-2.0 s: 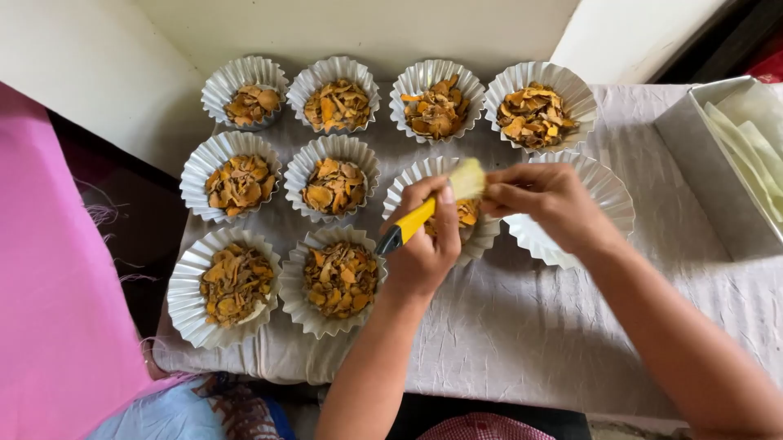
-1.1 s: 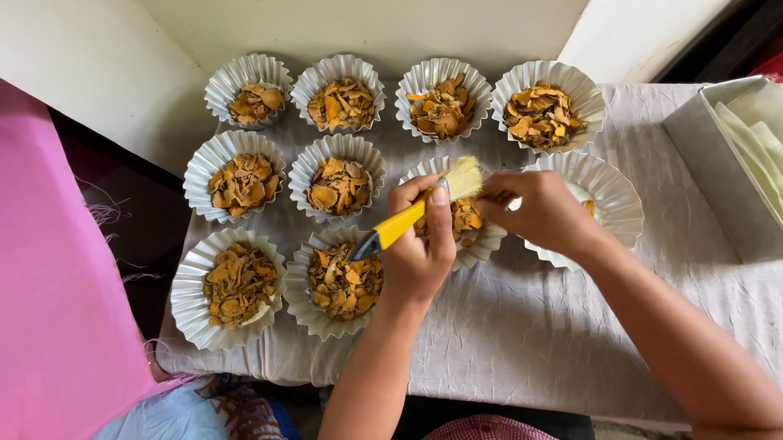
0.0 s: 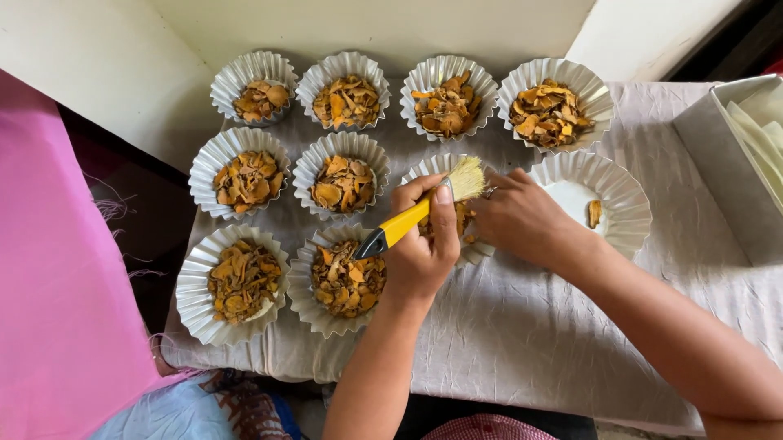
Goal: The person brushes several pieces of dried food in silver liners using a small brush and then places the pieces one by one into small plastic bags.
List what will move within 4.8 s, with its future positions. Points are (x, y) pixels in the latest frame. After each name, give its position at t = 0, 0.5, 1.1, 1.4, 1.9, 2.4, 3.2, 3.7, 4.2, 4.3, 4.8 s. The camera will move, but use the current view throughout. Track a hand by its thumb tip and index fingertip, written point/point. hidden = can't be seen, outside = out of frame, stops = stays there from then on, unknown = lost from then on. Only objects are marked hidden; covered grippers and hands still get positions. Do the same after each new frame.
small yellow-handled brush: (420, 210) (430, 214) (424, 222) (427, 219) (431, 218) (421, 219) (417, 218) (436, 214) (411, 213) (414, 213) (424, 219)
oval dried orange slice: hidden (490, 188) (547, 220) stops
round dried orange slice: hidden hidden hidden hidden hidden hidden hidden (486, 175) (546, 198) (558, 203) (558, 203)
left hand: (444, 195)/(441, 180) (449, 201)/(451, 187) (445, 201)/(435, 183) (449, 196)/(444, 180) (451, 203)/(454, 191) (443, 200)/(434, 179) (440, 197)/(438, 184) (458, 198)/(456, 187) (431, 190)/(429, 177) (431, 193)/(431, 179) (453, 197)/(453, 186)
right hand: (477, 224)/(483, 218) (503, 194)/(496, 188) (565, 202)/(562, 181) (463, 221)/(471, 213) (519, 179)/(508, 185) (564, 212)/(580, 213) (480, 207)/(489, 208) (497, 187)/(491, 196) (503, 223)/(504, 211) (454, 236)/(454, 224) (499, 193)/(490, 196)

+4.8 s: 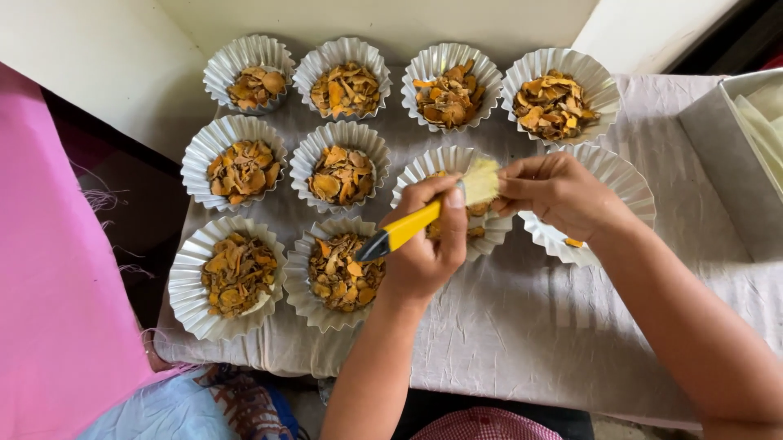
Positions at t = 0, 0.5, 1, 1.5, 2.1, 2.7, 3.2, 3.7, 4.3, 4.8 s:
small yellow-handled brush: (428, 213) (426, 208) (439, 211) (440, 226) (419, 211) (436, 208) (418, 208) (415, 202) (418, 210) (421, 208)
round dried orange slice: hidden hidden hidden hidden hidden (484, 175) (560, 197) (560, 197) hidden hidden
left hand: (459, 190)/(459, 178) (450, 190)/(441, 173) (463, 189)/(457, 174) (463, 203)/(463, 189) (437, 185)/(433, 169) (455, 193)/(455, 182) (438, 187)/(427, 170) (430, 179)/(426, 165) (440, 184)/(434, 166) (444, 188)/(439, 173)
right hand: (503, 186)/(494, 189) (551, 201)/(549, 188) (458, 228)/(472, 222) (505, 169)/(502, 166) (482, 213)/(484, 202) (496, 177)/(492, 176) (578, 205)/(578, 208) (459, 190)/(465, 189) (515, 183)/(507, 180) (477, 210)/(472, 200)

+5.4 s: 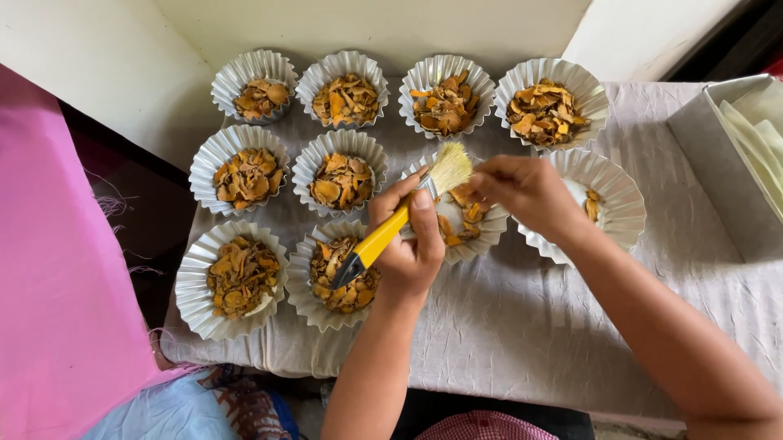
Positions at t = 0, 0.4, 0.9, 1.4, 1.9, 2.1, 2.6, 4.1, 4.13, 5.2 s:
small yellow-handled brush: (401, 215) (444, 214) (414, 207) (418, 208) (418, 201) (443, 203) (453, 138) (446, 152) (446, 153) (447, 170)
dried orange slice: (464, 192) (491, 160) hidden hidden hidden hidden hidden hidden hidden hidden
curved dried orange slice: hidden hidden hidden hidden (481, 165) (494, 158) (561, 201) hidden hidden hidden
left hand: (421, 197)/(419, 180) (465, 192)/(462, 176) (431, 190)/(420, 170) (435, 187)/(428, 171) (435, 182)/(428, 164) (461, 188)/(457, 173) (482, 134)/(476, 128) (470, 141)/(457, 135) (472, 141)/(458, 135) (484, 159)/(479, 151)
right hand: (471, 184)/(466, 183) (501, 162)/(489, 163) (533, 199)/(543, 188) (468, 205)/(476, 207) (489, 177)/(482, 170) (505, 174)/(496, 169) (526, 199)/(523, 184) (522, 185)/(527, 167) (524, 185)/(529, 166) (502, 196)/(504, 192)

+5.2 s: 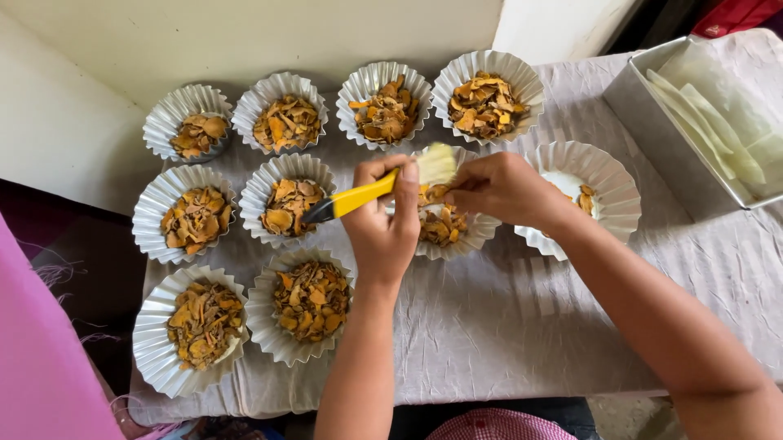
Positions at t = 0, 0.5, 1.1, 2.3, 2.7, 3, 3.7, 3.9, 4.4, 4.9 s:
small yellow-handled brush: (379, 187) (411, 202) (415, 177) (404, 183) (389, 178) (385, 181) (382, 177) (377, 180) (366, 195) (385, 204)
dried orange slice: (436, 193) (466, 169) hidden hidden hidden hidden hidden hidden hidden hidden
left hand: (413, 170)/(408, 163) (433, 181)/(427, 173) (440, 168)/(435, 165) (432, 170)/(429, 166) (412, 167)/(410, 163) (401, 169)/(398, 167) (400, 162)/(393, 155) (394, 163)/(387, 156) (397, 174)/(398, 167) (412, 181)/(411, 171)
right hand: (447, 199)/(450, 193) (470, 182)/(468, 182) (560, 222)/(586, 226) (496, 174)/(490, 174) (539, 193)/(540, 164) (494, 241)/(503, 193) (470, 197)/(475, 182) (414, 202)/(419, 192) (466, 161)/(454, 167) (472, 169)/(459, 169)

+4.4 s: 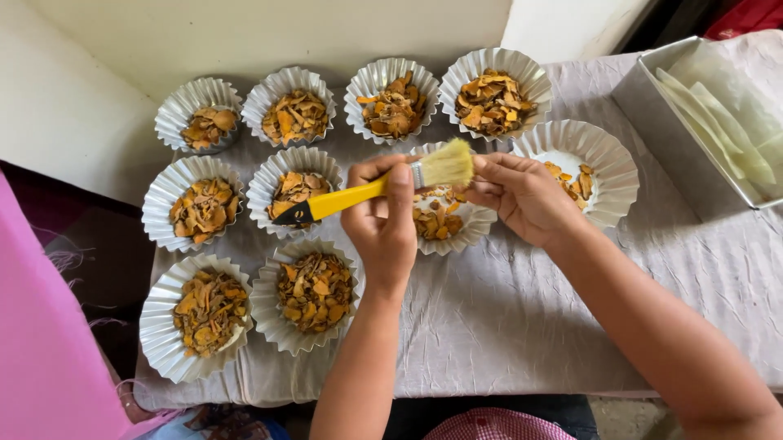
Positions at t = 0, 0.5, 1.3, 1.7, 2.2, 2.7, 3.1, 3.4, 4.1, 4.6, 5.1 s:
small yellow-handled brush: (373, 188) (391, 198) (383, 188) (386, 189) (386, 183) (369, 183) (383, 185) (376, 185) (388, 184) (385, 180) (366, 148)
dried brownish slice: hidden hidden hidden hidden (459, 179) (494, 153) hidden hidden hidden hidden hidden
small dried orange slice: hidden hidden hidden hidden hidden hidden hidden hidden (453, 168) (478, 170) hidden
left hand: (405, 169)/(406, 161) (419, 176)/(418, 166) (406, 166)/(398, 153) (412, 168)/(405, 159) (412, 164)/(411, 163) (394, 164)/(390, 157) (408, 167)/(404, 160) (404, 164)/(393, 150) (412, 166)/(407, 158) (414, 163)/(411, 159) (380, 127)/(382, 112)
right hand: (473, 158)/(461, 164) (479, 166)/(466, 167) (442, 218)/(442, 201) (446, 213)/(440, 207) (459, 178)/(452, 174) (504, 153)/(494, 145) (543, 169)/(562, 154) (425, 231)/(420, 200) (456, 167)/(456, 155) (481, 176)/(480, 158) (481, 192)/(468, 171)

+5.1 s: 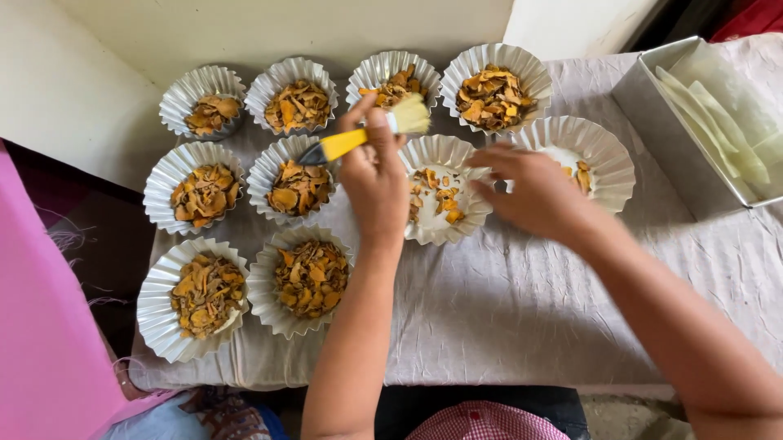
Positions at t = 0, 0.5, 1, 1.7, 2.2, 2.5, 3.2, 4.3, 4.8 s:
small yellow-handled brush: (362, 136) (360, 143) (398, 155) (400, 156) (384, 155) (385, 160) (367, 154) (390, 161) (384, 163)
small dried brownish slice: hidden hidden hidden hidden hidden (472, 162) (491, 151) hidden hidden
small dried orange slice: hidden hidden hidden hidden hidden hidden hidden (461, 163) (522, 167)
left hand: (376, 114)/(380, 101) (382, 125)/(381, 113) (435, 148)/(426, 139) (418, 155)/(413, 144) (405, 147)/(397, 134) (430, 158)/(426, 145) (407, 142)/(401, 132) (427, 155)/(420, 143) (416, 152)/(411, 139)
right hand: (475, 184)/(463, 164) (421, 204)/(422, 199) (471, 163)/(466, 155) (499, 170)/(494, 155) (436, 193)/(436, 190) (470, 157)/(458, 145) (504, 152)/(487, 142) (460, 165)/(453, 154) (535, 168)/(529, 155)

